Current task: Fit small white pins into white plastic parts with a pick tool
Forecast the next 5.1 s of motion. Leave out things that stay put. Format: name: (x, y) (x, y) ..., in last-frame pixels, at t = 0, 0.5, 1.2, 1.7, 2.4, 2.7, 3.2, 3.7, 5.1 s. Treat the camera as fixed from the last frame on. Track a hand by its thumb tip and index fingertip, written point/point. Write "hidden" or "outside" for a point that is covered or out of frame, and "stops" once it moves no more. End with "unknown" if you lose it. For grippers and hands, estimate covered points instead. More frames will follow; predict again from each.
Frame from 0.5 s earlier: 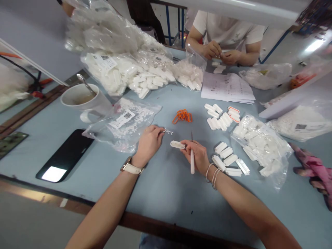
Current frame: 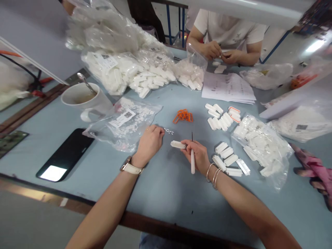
left hand: (163, 132)/(164, 135) (170, 136)/(171, 138) (174, 142)/(175, 144) (175, 142)/(176, 144) (176, 144)/(174, 137) (164, 134)/(171, 128) (165, 136)/(170, 134) (165, 136)/(167, 138) (175, 143)/(175, 145)

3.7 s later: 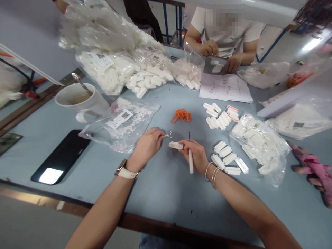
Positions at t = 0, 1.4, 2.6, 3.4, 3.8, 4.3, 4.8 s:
left hand: (163, 136)/(165, 138) (173, 143)/(174, 145) (169, 137)/(172, 135) (163, 136)/(166, 138) (164, 138)/(165, 140) (174, 144)/(175, 145) (174, 145)/(178, 143)

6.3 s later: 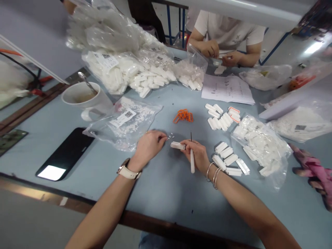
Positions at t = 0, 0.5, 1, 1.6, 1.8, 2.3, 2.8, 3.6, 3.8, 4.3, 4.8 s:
left hand: (165, 137)/(166, 139) (170, 140)/(171, 142) (176, 145)/(178, 146) (176, 145)/(178, 147) (177, 146)/(178, 144) (175, 142)/(174, 137) (166, 140)/(167, 142) (178, 144)/(180, 146) (177, 144)/(179, 146) (178, 144)/(180, 145) (172, 138)/(174, 139)

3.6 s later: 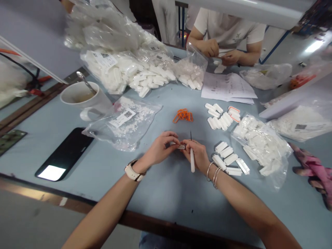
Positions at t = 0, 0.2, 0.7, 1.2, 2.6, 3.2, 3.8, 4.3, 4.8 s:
left hand: (178, 144)/(179, 146) (177, 143)/(179, 145) (177, 143)/(180, 144) (172, 138)/(174, 139) (180, 144)/(179, 148) (179, 146)/(178, 146) (167, 136)/(170, 135) (173, 137)/(174, 139) (179, 143)/(180, 145)
right hand: (184, 149)/(186, 155) (184, 149)/(185, 154) (184, 149)/(186, 154) (183, 149)/(184, 154) (183, 149)/(186, 155) (184, 150)/(184, 157) (181, 147)/(179, 148) (181, 148)/(185, 151) (181, 148)/(185, 152)

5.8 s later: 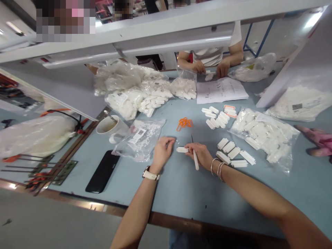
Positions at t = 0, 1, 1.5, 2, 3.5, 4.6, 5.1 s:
left hand: (174, 141)/(176, 141) (184, 147)/(186, 149) (186, 148)/(188, 149) (186, 148)/(186, 148) (173, 142)/(176, 144) (179, 146)/(179, 149) (180, 147)/(180, 146)
right hand: (187, 152)/(186, 153) (188, 152)/(192, 155) (189, 152)/(192, 155) (189, 152)/(192, 155) (188, 152)/(189, 153) (188, 152)/(193, 153) (188, 152)/(193, 153)

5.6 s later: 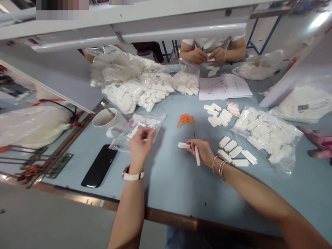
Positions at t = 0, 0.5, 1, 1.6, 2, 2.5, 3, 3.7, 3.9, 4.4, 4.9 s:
clear bag of small white pins: (138, 130) (140, 131) (142, 126) (143, 125) (143, 124) (143, 123) (151, 128) stops
left hand: (153, 130)/(153, 131) (134, 140)/(135, 141) (155, 134)/(138, 122) (162, 134)/(139, 121) (161, 132)/(143, 123) (163, 132)/(149, 124) (165, 135)/(156, 129) (164, 132)/(160, 132) (161, 130)/(160, 132) unknown

